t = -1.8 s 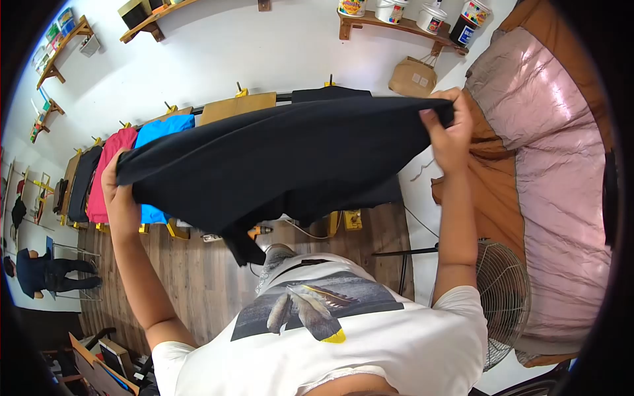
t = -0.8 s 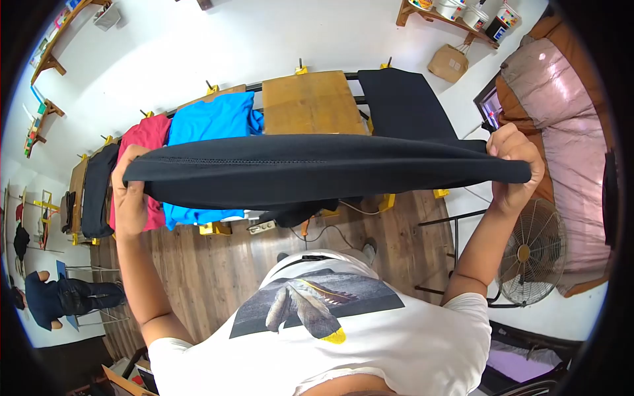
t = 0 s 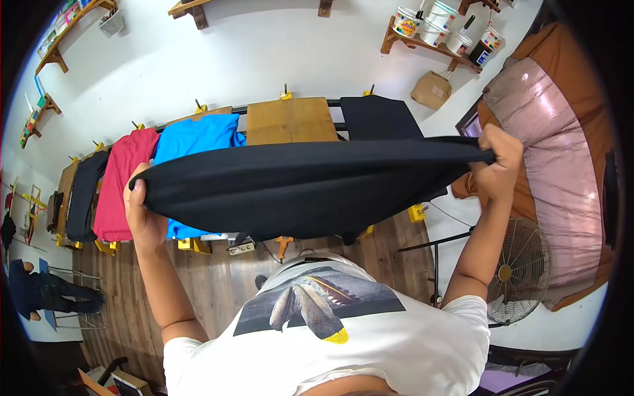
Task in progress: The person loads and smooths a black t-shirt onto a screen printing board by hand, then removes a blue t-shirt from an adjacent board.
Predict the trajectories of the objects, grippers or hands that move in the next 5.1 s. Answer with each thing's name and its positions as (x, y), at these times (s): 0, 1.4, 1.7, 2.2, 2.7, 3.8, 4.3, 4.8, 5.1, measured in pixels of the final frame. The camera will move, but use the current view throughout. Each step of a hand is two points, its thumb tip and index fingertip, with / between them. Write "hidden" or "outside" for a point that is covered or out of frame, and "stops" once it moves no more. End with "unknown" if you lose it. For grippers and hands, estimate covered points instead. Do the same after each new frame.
black t-shirt: (302, 186) (340, 232) (333, 221) (297, 221) (294, 212) (320, 157) (251, 183) (288, 163) (318, 143)
left hand: (132, 177)/(152, 181) (298, 356)/(277, 334) (297, 301)/(270, 288) (224, 223)/(221, 190) (209, 209)/(208, 193) (226, 178)/(222, 176) (187, 146)/(184, 146) (220, 142)/(221, 138) (246, 170)/(263, 152)
right hand: (462, 148)/(491, 154) (441, 203)/(446, 192) (448, 191)/(443, 181) (383, 261)/(390, 254) (383, 261)/(390, 240) (415, 161)/(411, 147) (307, 238)/(310, 230) (362, 218)/(370, 187) (399, 126)/(405, 116)

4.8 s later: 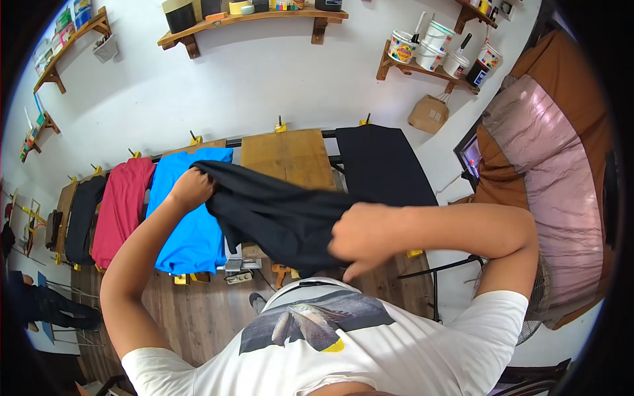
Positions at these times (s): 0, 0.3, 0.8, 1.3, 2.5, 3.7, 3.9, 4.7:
black t-shirt: (277, 216) (308, 194) (321, 216) (303, 174) (303, 209) (318, 218) (316, 209) (298, 211)
left hand: (210, 187)/(212, 182) (235, 223)/(252, 204) (280, 287)/(291, 274) (217, 193)/(219, 185) (210, 229)/(214, 226) (276, 279)/(274, 273) (242, 237)/(243, 229) (214, 220)/(215, 218)
right hand: (350, 279)/(359, 246) (393, 169)/(400, 158) (409, 134)/(405, 129) (405, 162)/(398, 153) (396, 190)/(396, 186) (412, 171)/(399, 156) (394, 195)/(381, 177) (372, 216)/(368, 213)

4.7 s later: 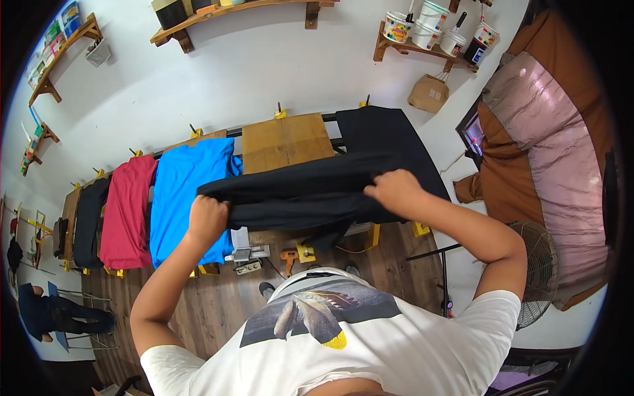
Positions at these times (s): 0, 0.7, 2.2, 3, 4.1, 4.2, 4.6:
black t-shirt: (302, 193) (319, 196) (277, 215) (323, 195) (307, 184) (309, 181) (305, 197)
left hand: (219, 208)/(219, 206) (254, 239)/(248, 240) (197, 191)/(203, 187) (256, 241)/(256, 238) (237, 223)/(242, 212) (230, 211)/(241, 197) (237, 217)/(244, 203)
right hand: (377, 194)/(372, 191) (386, 160)/(379, 151) (358, 238)/(360, 226) (390, 162)/(379, 148) (400, 178)/(377, 170) (394, 181)/(371, 178) (387, 202)/(377, 188)

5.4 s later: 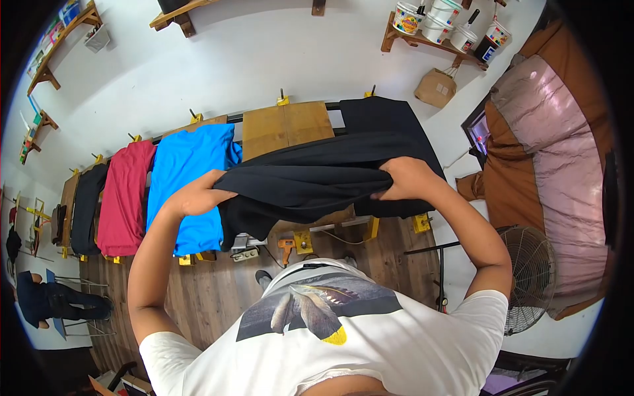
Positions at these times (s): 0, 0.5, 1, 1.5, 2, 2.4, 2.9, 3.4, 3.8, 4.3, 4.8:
black t-shirt: (307, 180) (307, 181) (308, 177) (306, 208) (298, 242) (305, 250) (309, 252) (313, 255) (316, 253) (312, 249) (310, 244)
left hand: (235, 195)/(232, 177) (239, 207)/(228, 203) (239, 206)/(240, 198) (237, 234)/(248, 212) (250, 250)/(268, 245) (266, 254)/(268, 249) (285, 263)/(286, 246) (277, 264)/(284, 249) (272, 256)/(288, 250) (281, 255)/(281, 239) (270, 252)/(267, 242)
right hand: (387, 192)/(379, 174) (391, 184)/(373, 173) (397, 178)/(380, 165) (387, 194)/(386, 187) (338, 219)/(334, 205) (349, 241)/(342, 227) (349, 235)/(344, 234) (360, 245)/(352, 244) (355, 239)/(346, 241) (347, 246)/(348, 235) (363, 235)/(359, 228)

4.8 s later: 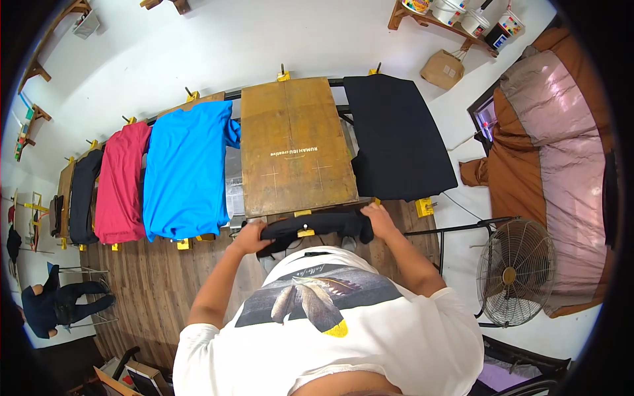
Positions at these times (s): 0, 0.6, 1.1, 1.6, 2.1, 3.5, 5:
black t-shirt: (312, 226) (304, 223) (298, 219) (298, 207) (296, 208) (304, 201) (298, 201)
left hand: (271, 235)/(267, 225) (252, 239)/(248, 229) (242, 229)/(239, 218) (248, 222)/(241, 210) (250, 221)/(247, 205) (248, 222)/(245, 209) (246, 216)/(248, 206)
right hand: (366, 218)/(362, 210) (362, 223)/(364, 212) (364, 212)/(361, 201) (361, 195)/(361, 185) (360, 198)/(363, 188) (349, 183)/(351, 174) (355, 183)/(355, 173)

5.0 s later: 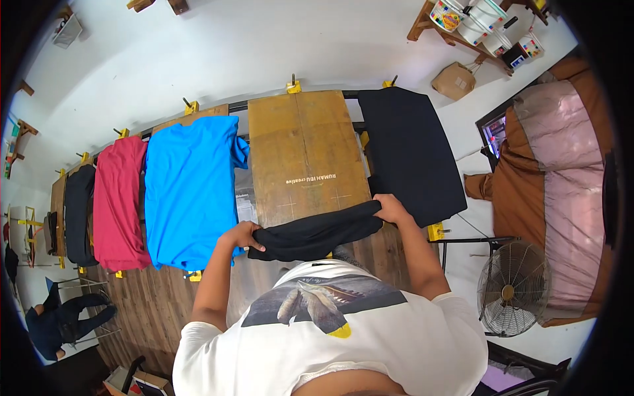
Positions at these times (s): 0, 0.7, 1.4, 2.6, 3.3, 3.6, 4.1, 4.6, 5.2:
black t-shirt: (317, 233) (312, 203) (304, 162) (302, 161) (308, 164) (309, 168) stops
left hand: (263, 250)/(263, 237) (262, 197)/(254, 190) (250, 121)/(246, 124) (242, 95)/(241, 105) (260, 204)/(254, 207) (254, 215)/(258, 221) (248, 220)/(245, 230) (252, 221)/(241, 221) (253, 219)/(251, 226)
right hand: (374, 213)/(374, 202) (362, 165)/(365, 155) (343, 106)/(349, 95) (330, 62)/(336, 69) (373, 190)/(368, 193) (370, 207)/(358, 217) (380, 202)/(380, 210) stops

